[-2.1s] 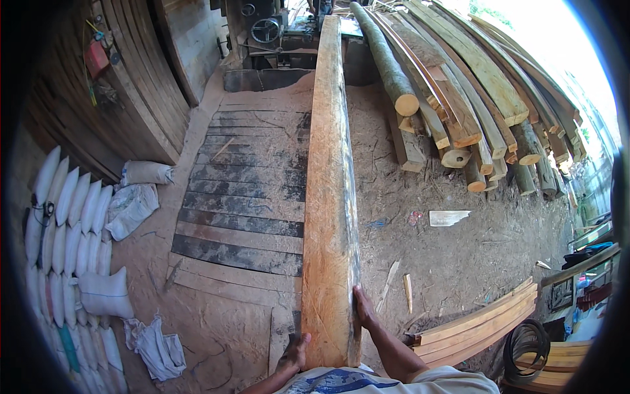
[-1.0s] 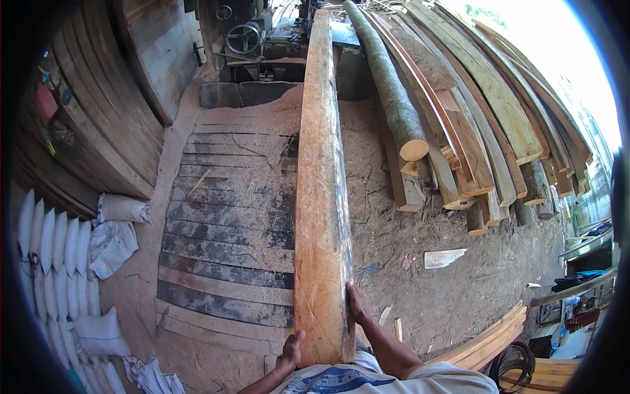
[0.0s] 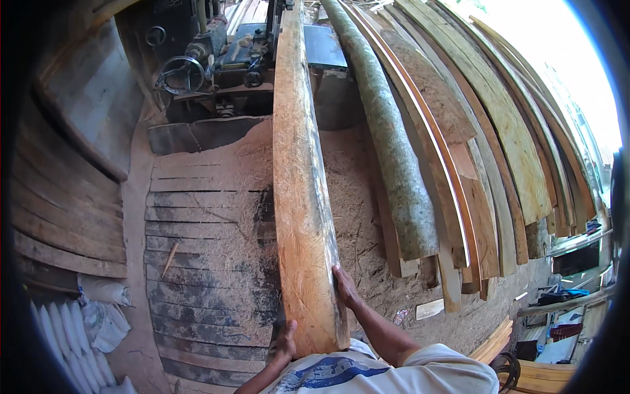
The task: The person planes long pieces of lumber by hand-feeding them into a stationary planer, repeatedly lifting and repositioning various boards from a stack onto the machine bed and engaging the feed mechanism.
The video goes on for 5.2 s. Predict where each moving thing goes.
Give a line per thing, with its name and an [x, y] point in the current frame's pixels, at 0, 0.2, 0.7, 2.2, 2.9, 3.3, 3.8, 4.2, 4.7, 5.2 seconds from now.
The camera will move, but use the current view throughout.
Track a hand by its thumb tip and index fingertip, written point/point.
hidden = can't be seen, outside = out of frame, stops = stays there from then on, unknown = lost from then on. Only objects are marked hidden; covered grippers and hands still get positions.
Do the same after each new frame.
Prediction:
long sawn timber beam: [300, 182] [297, 141] [293, 80] [291, 36] [292, 23] [292, 23] [292, 23] [314, 74] [320, 79] [312, 59]
left hand: [292, 322]/[297, 319] [286, 279]/[293, 282] [283, 190]/[290, 201] [281, 63]/[266, 72] [237, 213]/[227, 229] [246, 135]/[236, 142] [284, 74]/[281, 86] [308, 164]/[303, 177] [265, 93]/[258, 93] [260, 63]/[255, 68]
right hand: [336, 266]/[333, 266] [330, 224]/[328, 226] [324, 144]/[321, 153] [308, 68]/[314, 69] [317, 73]/[319, 70] [327, 123]/[333, 121] [303, 143]/[310, 144] [359, 192]/[346, 191] [399, 228]/[402, 239] [321, 121]/[323, 125]

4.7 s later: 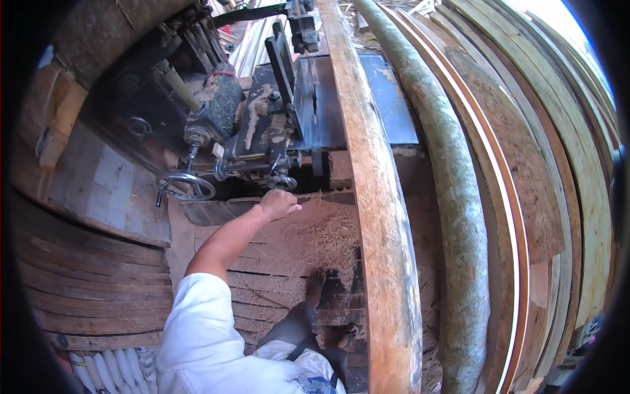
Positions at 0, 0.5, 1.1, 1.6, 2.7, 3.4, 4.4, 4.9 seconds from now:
long sawn timber beam: [379, 187] [365, 137] [372, 142] [389, 193] stops
small metal adjustment handwheel: [282, 182] [282, 182] [271, 182] [263, 187] stops
black metal guide fence: [282, 79] [282, 79] [282, 79] [270, 102] [271, 124] hidden [268, 94] [269, 80]
left hand: [300, 211]/[290, 208] [287, 151]/[281, 157] [280, 186]/[262, 183] [263, 179]/[259, 185] [252, 180]/[256, 181] [258, 171]/[266, 171] [252, 180]/[254, 186] [262, 179]/[257, 168]
right hand: [439, 387]/[441, 389] [379, 278]/[381, 280] [381, 277]/[383, 279] [309, 181]/[308, 177] [262, 187]/[266, 189] [266, 177]/[273, 178] [258, 187]/[272, 192] [281, 246]/[294, 236]

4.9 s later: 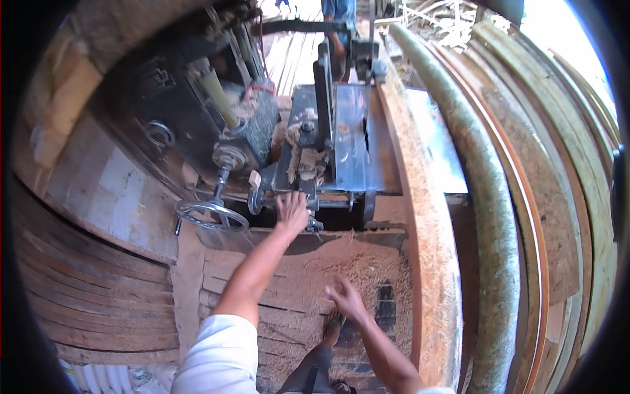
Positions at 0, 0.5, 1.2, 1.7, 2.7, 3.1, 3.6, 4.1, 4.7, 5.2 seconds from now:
long sawn timber beam: [425, 197] [433, 299] outside hidden hidden hidden hidden hidden hidden outside
left hand: [304, 214]/[299, 202] outside outside unknown
right hand: [326, 292]/[337, 280] outside outside unknown

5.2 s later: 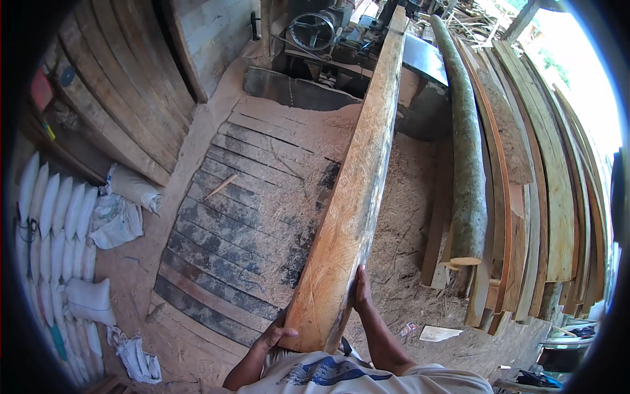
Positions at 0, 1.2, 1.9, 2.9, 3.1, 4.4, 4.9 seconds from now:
long sawn timber beam: [358, 182] [394, 23] [401, 2] [437, 15] [437, 15] [413, 128] [437, 119]
left hand: [295, 334]/[299, 314] [376, 93]/[374, 100] [373, 88]/[372, 94] unknown
right hand: [362, 266]/[352, 264] [402, 122]/[402, 118] [403, 69]/[404, 72] [413, 164]/[407, 168] [403, 156]/[397, 160] [409, 269]/[395, 263] [449, 170]/[444, 173]

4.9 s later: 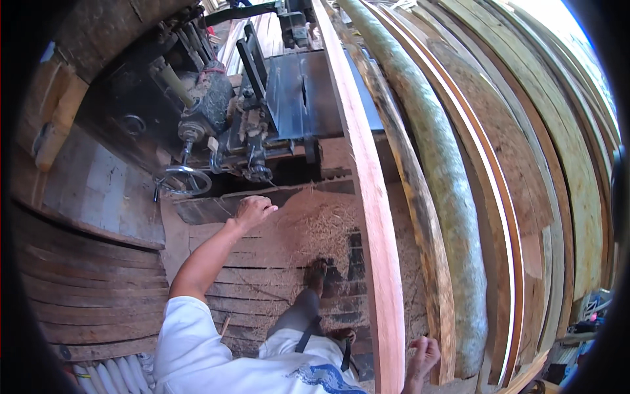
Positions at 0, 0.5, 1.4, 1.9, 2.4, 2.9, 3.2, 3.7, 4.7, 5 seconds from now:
long sawn timber beam: [370, 182] [370, 182] [370, 182] [370, 182] [370, 182] [370, 182] [370, 182] [378, 199] [354, 373] outside
small metal adjustment handwheel: [259, 174] [259, 174] [276, 171] [271, 165] [274, 168] [277, 169] [277, 170] [274, 176] stops
black metal guide fence: [255, 69] [255, 69] [282, 109] [282, 100] [283, 91] [283, 82] stops
left hand: [277, 210]/[269, 209] [272, 151]/[265, 159] [271, 165]/[267, 170] [266, 156]/[269, 161] [266, 161]/[269, 164] [272, 153]/[262, 154] [268, 160]/[262, 149] [310, 255]/[301, 255] outside outside
right hand: [422, 339]/[415, 344] [297, 159]/[298, 157] [286, 169]/[282, 173] [280, 161]/[279, 164] [275, 165]/[282, 170] [271, 172]/[284, 175] [271, 174]/[285, 175] [380, 323]/[393, 311] outside/[340, 388] outside

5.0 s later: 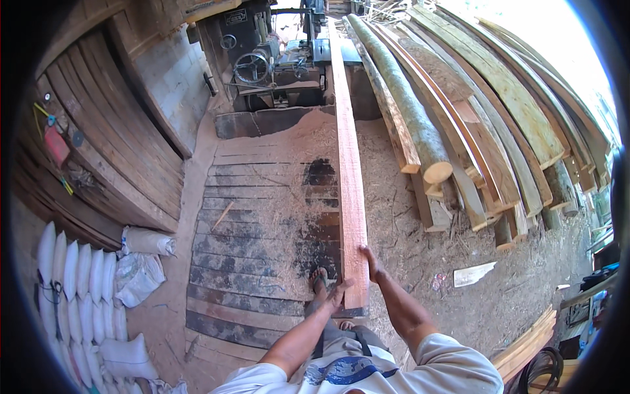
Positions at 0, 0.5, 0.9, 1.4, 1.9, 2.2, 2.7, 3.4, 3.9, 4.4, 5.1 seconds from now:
long sawn timber beam: [349, 167] [329, 246] [314, 322] [320, 376] [315, 349] [319, 339] [319, 300] [322, 228] [325, 174] [325, 144] [323, 102]
left hand: [350, 283]/[349, 277] outside/[330, 388] outside outside outside outside outside outside/[305, 364] [313, 323]/[305, 293] [313, 235]/[307, 220] [311, 146]/[306, 147]
right hand: [358, 247]/[347, 248] [344, 361]/[340, 343] outside/[323, 383] outside outside outside [326, 392]/[322, 375] unknown

